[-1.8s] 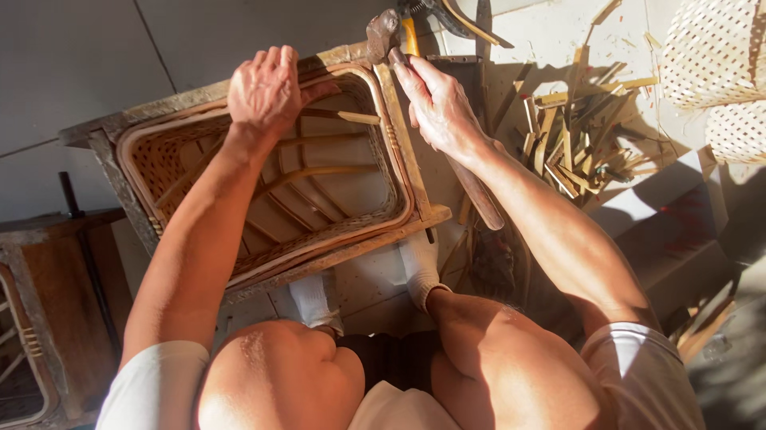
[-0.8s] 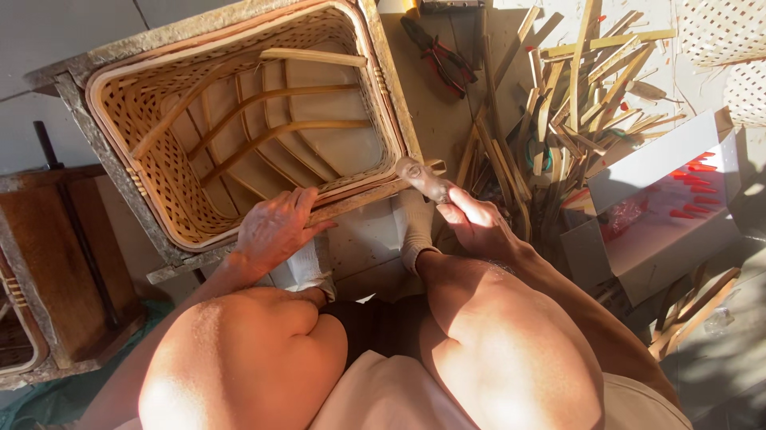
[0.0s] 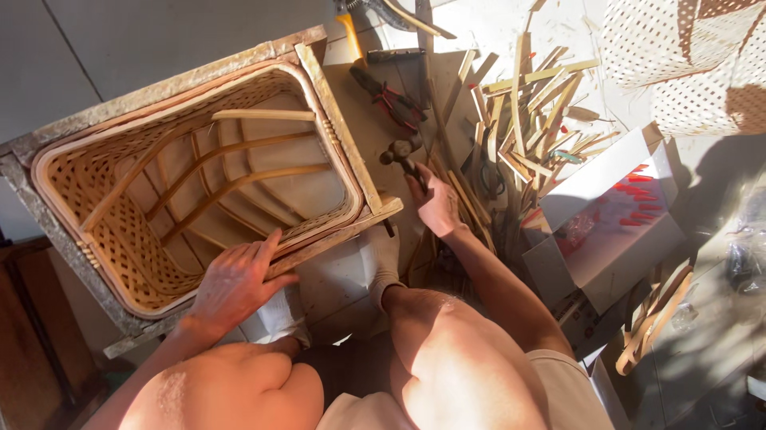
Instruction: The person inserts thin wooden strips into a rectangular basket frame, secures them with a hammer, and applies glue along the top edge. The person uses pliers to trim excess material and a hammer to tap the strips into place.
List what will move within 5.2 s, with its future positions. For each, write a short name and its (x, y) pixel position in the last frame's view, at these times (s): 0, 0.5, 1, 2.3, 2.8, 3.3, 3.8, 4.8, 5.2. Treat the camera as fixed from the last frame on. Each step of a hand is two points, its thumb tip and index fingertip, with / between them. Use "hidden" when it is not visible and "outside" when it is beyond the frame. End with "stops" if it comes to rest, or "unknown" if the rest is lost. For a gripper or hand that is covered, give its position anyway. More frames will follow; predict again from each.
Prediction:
long bent bamboo strip: hidden hidden hidden hidden (186, 89) (183, 151) (191, 150) stops
left hand: (297, 279)/(273, 231) (118, 257)/(49, 256) (116, 271)/(98, 279) (127, 223)/(94, 225) (99, 205)/(51, 199) (84, 239)/(49, 235) (87, 241)/(10, 241) (199, 245)/(143, 220) (280, 280)/(261, 244)
right hand: (411, 179)/(418, 162) (438, 106)/(440, 110) outside unknown

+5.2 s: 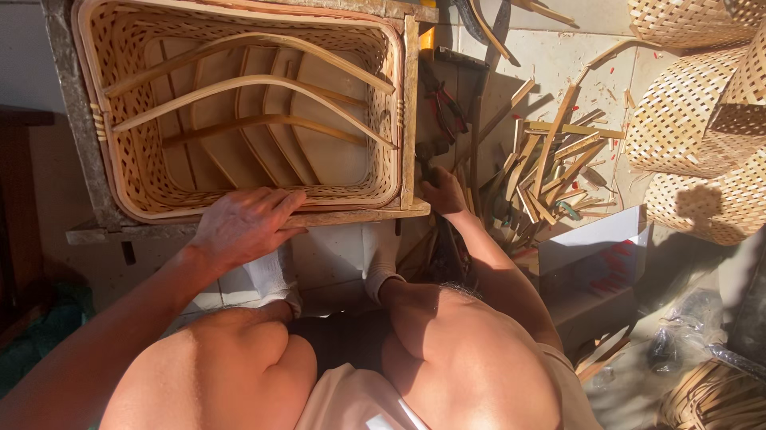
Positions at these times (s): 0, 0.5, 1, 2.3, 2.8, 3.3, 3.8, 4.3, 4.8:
ball-peen hammer with wooden handle: (433, 179) (485, 187) (454, 163) (430, 166) (145, 143) (150, 212) (201, 156) (149, 68) (445, 200)
left hand: (301, 236)/(296, 195) (309, 227)/(297, 190) (309, 227)/(298, 195) (249, 211)/(209, 168) (141, 166)/(96, 163) (62, 237)/(52, 209) (120, 187)/(13, 154) (124, 112)/(87, 116) (297, 233)/(282, 186)
right hand: (423, 181)/(428, 180) (420, 192)/(427, 160) (377, 173)/(376, 146) (411, 138)/(402, 125) (97, 161)/(76, 124) (115, 232)/(77, 191) (135, 154)/(129, 133) (91, 65)/(85, 41) (438, 199)/(432, 194)

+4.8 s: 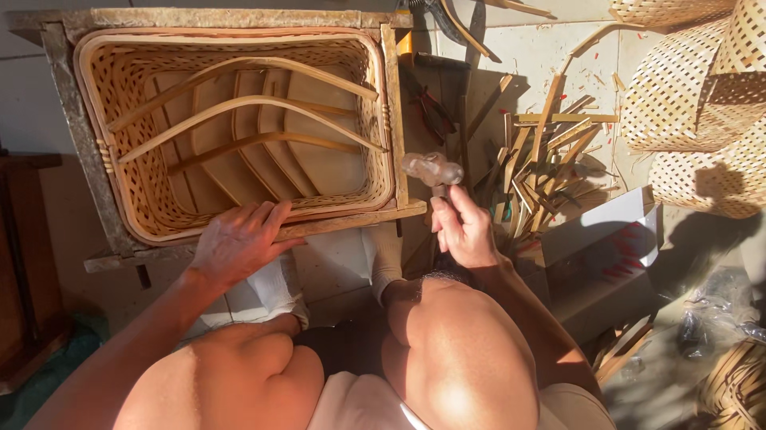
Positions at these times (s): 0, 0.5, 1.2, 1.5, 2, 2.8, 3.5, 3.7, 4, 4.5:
ball-peen hammer with wooden handle: (445, 203) (446, 178) (415, 99) (402, 95) (397, 82) (410, 85) (431, 190) stops
left hand: (305, 249)/(287, 206) (309, 185)/(290, 124) (313, 69)/outside (317, 56)/(268, 15) (310, 54)/(256, 8) (318, 64)/(276, 19) (317, 102)/(307, 42) (296, 224)/(282, 165) (302, 244)/(300, 184) (303, 237)/(296, 203)
right hand: (437, 202)/(431, 198) (435, 174)/(442, 158) (391, 56)/(381, 53) (369, 53)/(360, 49) (359, 34)/(348, 13) (380, 62)/(374, 47) (420, 183)/(430, 169) (431, 149)/(439, 153) outside unknown

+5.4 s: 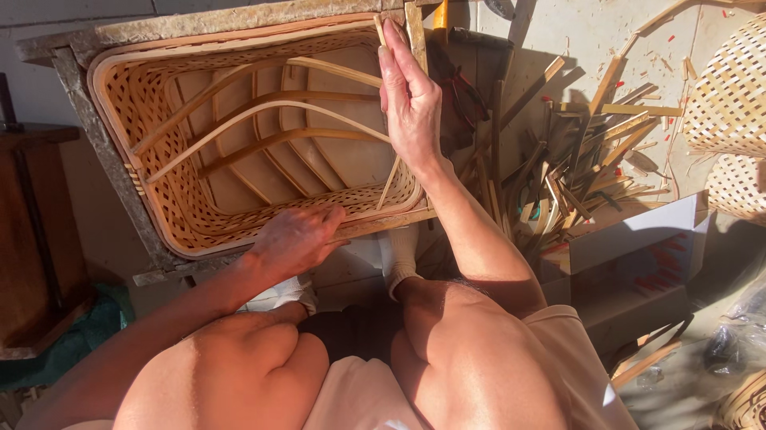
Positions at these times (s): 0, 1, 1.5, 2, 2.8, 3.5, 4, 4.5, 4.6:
bent bamboo strip: hidden hidden hidden (401, 56) (357, 131) (352, 137) (362, 130) stops
bent bamboo strip: hidden hidden hidden hidden hidden hidden hidden (370, 53) (332, 127)
left hand: (345, 249)/(333, 222) (328, 50)/(368, 29) (323, 59)/(268, 33) (322, 61)/outside (332, 263)/(311, 238) (284, 62)/(309, 35) (261, 68)/(210, 40) (283, 127)/(252, 62) (309, 227)/(293, 169)
right hand: (382, 64)/(386, 28) (356, 73)/(358, 48) outside outside (327, 98)/(323, 59) (305, 93)/(307, 52) outside outside (325, 27)/(312, 53)

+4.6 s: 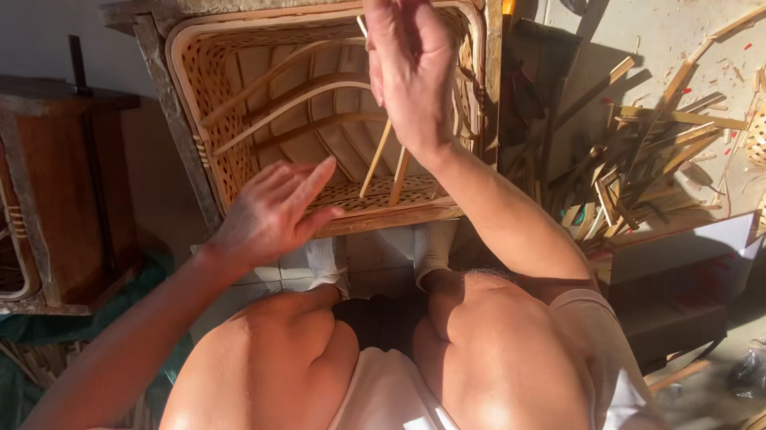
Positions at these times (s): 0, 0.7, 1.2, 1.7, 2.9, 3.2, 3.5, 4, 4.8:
bent bamboo strip: (389, 117) (366, 115) (363, 128) (348, 125) (391, 74) stops
bent bamboo strip: outside outside outside hidden hidden (376, 108) (348, 114) (348, 129) (347, 93)
left hand: (341, 212)/(331, 153) (332, 244)/(322, 220) (299, 53)/(331, 20) (284, 31)/(326, 6) (288, 259)/(286, 227) (329, 242)/(319, 207) (326, 242)/(312, 217) (270, 90)/(263, 44) (268, 73)/(278, 29)
right hand: (384, 8)/(366, 34) (336, 60)/(338, 24) (334, 78)/(331, 43) (316, 74)/(319, 31) outside (361, 54)/(363, 5) (327, 67)/(322, 26) (323, 79)/(314, 44) outside

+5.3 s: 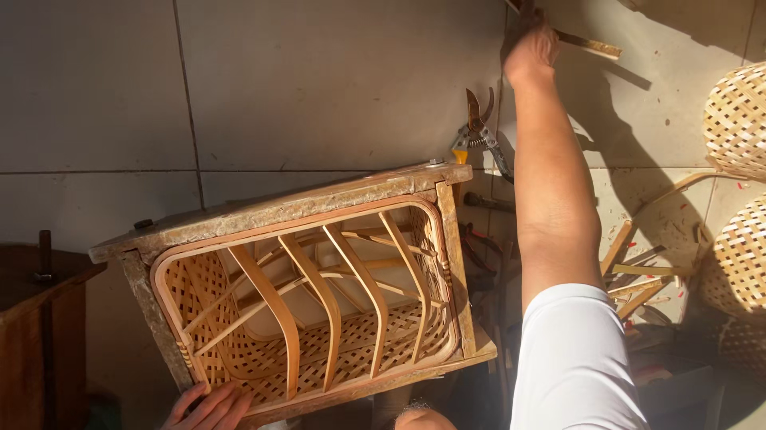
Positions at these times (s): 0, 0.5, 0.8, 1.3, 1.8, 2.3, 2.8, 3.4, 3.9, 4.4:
ball-peen hammer with wooden handle: hidden hidden hidden hidden hidden hidden (488, 340) outside outside outside
bent bamboo strip: (553, 33) (419, 210) (256, 350) (259, 325) (277, 307) (247, 323) stops
left hand: (242, 410)/(244, 390) (265, 418)/(255, 384) (280, 421)/(260, 399) outside/(250, 415) (199, 247)/(216, 230) outside/(236, 413) (264, 422)/(280, 413) (263, 429)/(281, 419) stops
right hand: (520, 30)/(525, 11) (443, 156)/(415, 133) (212, 318)/(212, 279) (217, 294)/(209, 260) (240, 273)/(234, 238) (528, 292)/(531, 275) (477, 326)/(488, 311) outside outside/(361, 428) outside/(402, 425)

